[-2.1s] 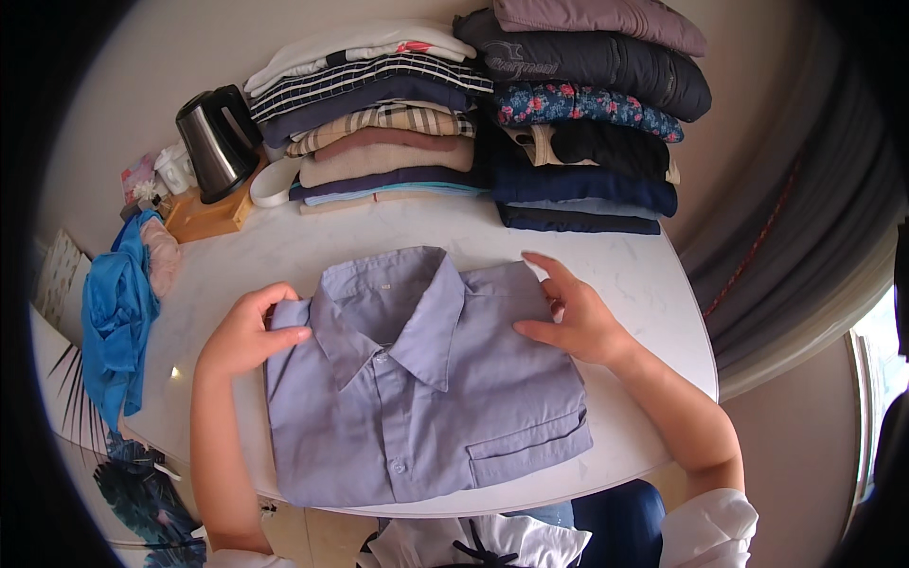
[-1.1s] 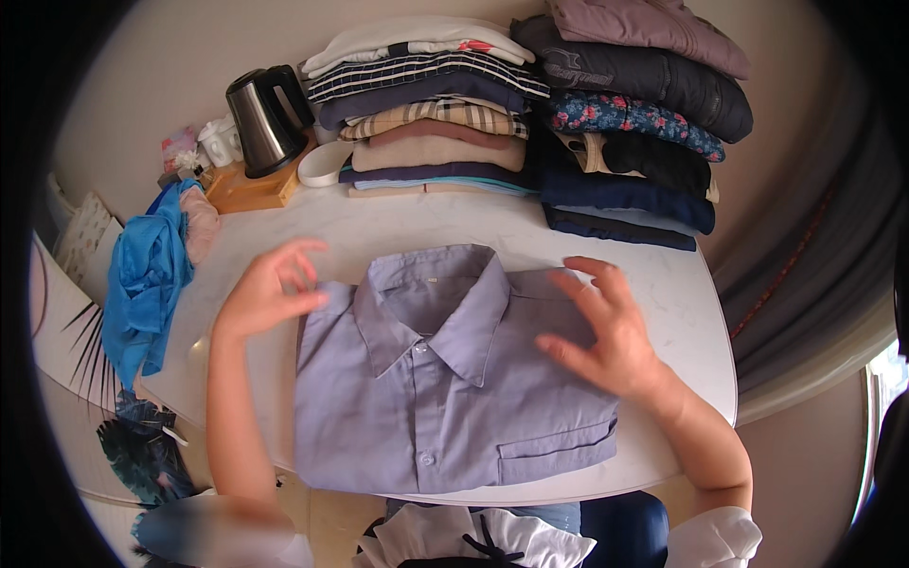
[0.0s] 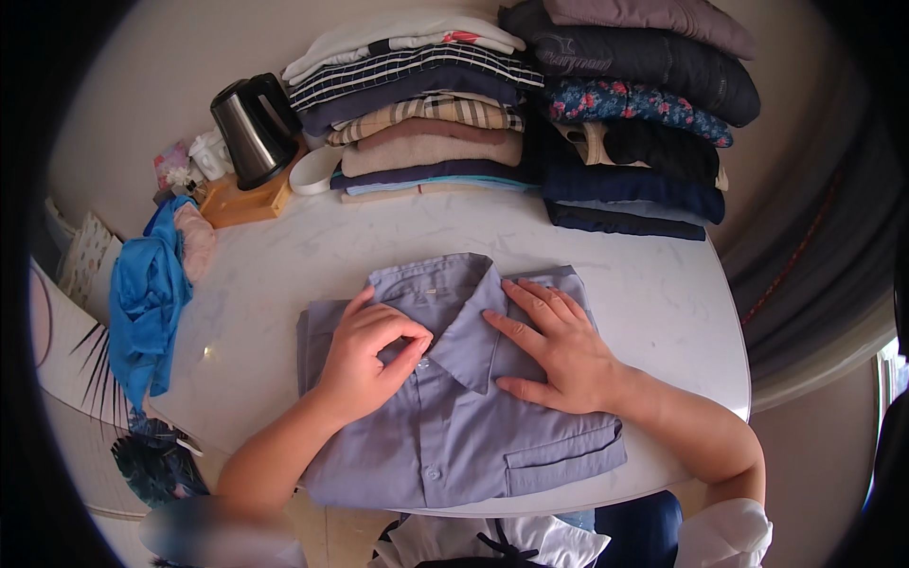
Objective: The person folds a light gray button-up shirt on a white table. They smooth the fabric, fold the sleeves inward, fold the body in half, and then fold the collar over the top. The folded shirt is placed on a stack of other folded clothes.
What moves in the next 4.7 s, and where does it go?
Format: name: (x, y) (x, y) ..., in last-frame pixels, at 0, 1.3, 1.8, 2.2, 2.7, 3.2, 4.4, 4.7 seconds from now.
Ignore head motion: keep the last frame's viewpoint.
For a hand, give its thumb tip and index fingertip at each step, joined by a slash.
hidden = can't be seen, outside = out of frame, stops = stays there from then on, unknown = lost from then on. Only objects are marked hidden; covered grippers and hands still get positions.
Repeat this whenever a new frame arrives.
light gray button-up shirt: (457, 390) (455, 390) (456, 389) (456, 390) (457, 389) (455, 387) (429, 393) (420, 387)
left hand: (417, 344)/(419, 344) (441, 362)/(417, 350) (443, 368)/(420, 359) (424, 364)/(410, 348) (405, 329)/(399, 306) (339, 307)/(338, 297) (311, 299)/(313, 312) (310, 297)/(310, 309)

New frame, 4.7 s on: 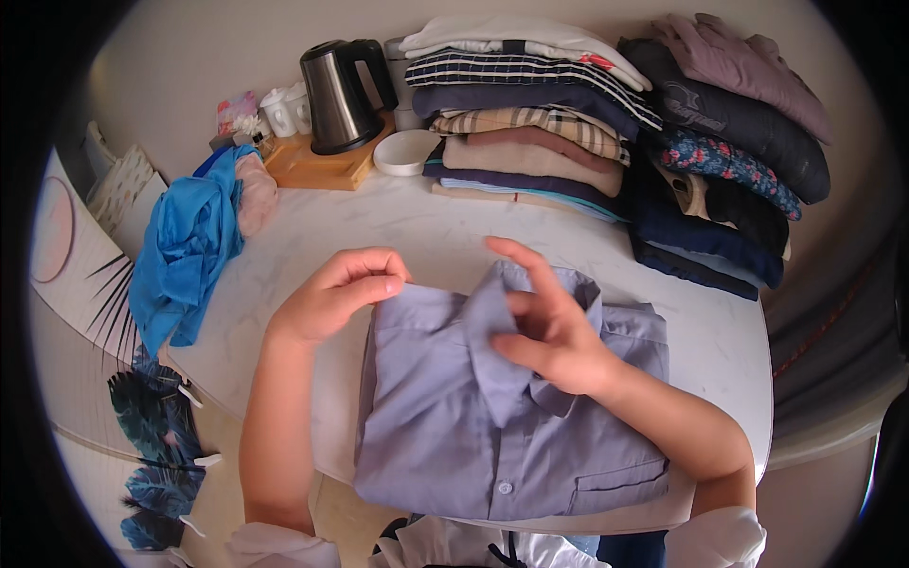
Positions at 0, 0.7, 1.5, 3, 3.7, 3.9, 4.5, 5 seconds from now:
light gray button-up shirt: (511, 398) (513, 399) (513, 398) (531, 400) (527, 404) (533, 402) (516, 399) (523, 397)
left hand: (400, 284)/(394, 296) (421, 332)/(414, 306) (416, 299)/(410, 295) (476, 352)/(481, 275) (514, 403)/(503, 363) (514, 402)/(501, 360) (406, 302)/(395, 287) (421, 319)/(418, 286)
right hand: (494, 349)/(491, 242) (514, 357)/(485, 271) (495, 361)/(473, 281) (602, 323)/(615, 305) (552, 417)/(534, 361) (546, 412)/(551, 334) (641, 355)/(651, 314) (634, 367)/(637, 329)

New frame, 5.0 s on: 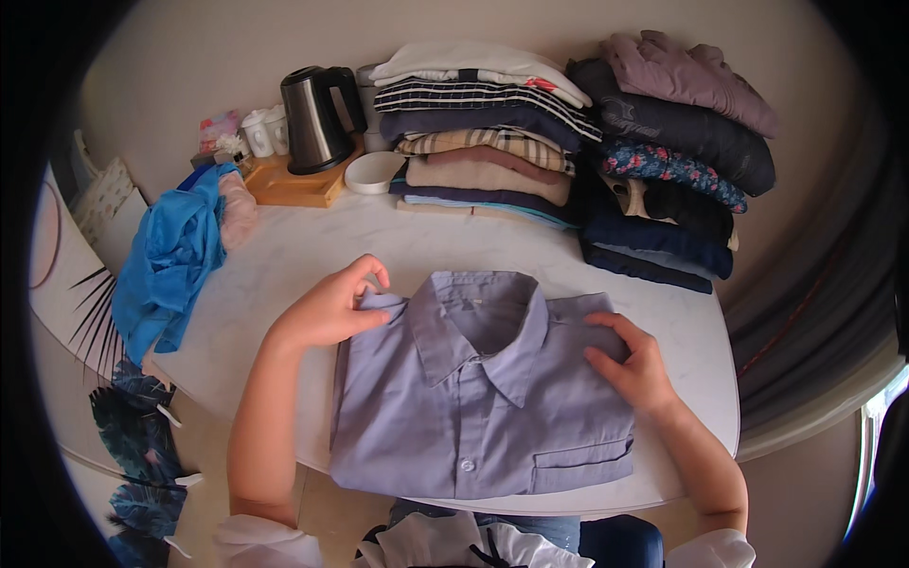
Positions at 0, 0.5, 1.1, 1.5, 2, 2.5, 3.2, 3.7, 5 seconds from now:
light gray button-up shirt: (481, 389) (484, 393) (483, 400) (494, 319) (498, 349) (503, 366) (520, 369) (502, 375) (506, 407)
left hand: (386, 322)/(382, 292) (372, 332)/(393, 304) (369, 345)/(370, 306) (364, 256)/(363, 216) (368, 396)/(380, 395) (382, 442)/(412, 412) (352, 368)/(391, 331) (406, 471)/(418, 435) (350, 444)/(382, 414)
right hand: (585, 358)/(586, 323) (590, 364)/(585, 336) (567, 337)/(570, 298) (615, 273)/(614, 250) (609, 417)/(611, 404) (597, 436)/(598, 408) (635, 370)/(642, 347) (599, 459)/(597, 430) (633, 438)/(631, 417)

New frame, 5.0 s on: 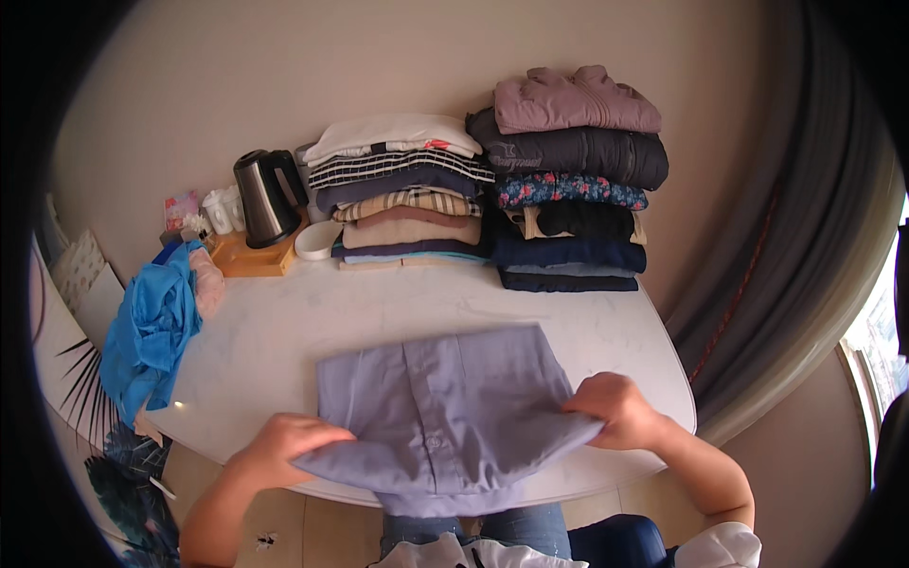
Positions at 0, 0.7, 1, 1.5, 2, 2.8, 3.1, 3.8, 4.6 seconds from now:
light gray button-up shirt: (446, 415) (452, 402) (447, 407) (400, 279) (408, 145) (400, 163) (399, 162) (398, 159) (391, 160)
left hand: (323, 464)/(346, 434) (341, 355)/(331, 335) (360, 442)/(364, 379) (317, 344)/(295, 275) (333, 146)/(339, 133) (411, 139)/(383, 126) (412, 142)/(385, 128) (399, 143)/(376, 128) (379, 148)/(362, 133)
right hand: (575, 429)/(565, 409) (551, 359)/(559, 325) (550, 417)/(544, 367) (527, 300)/(507, 240) (471, 130)/(474, 131) (408, 137)/(423, 129) (417, 123)/(431, 120) (411, 131)/(445, 138) (392, 144)/(421, 129)

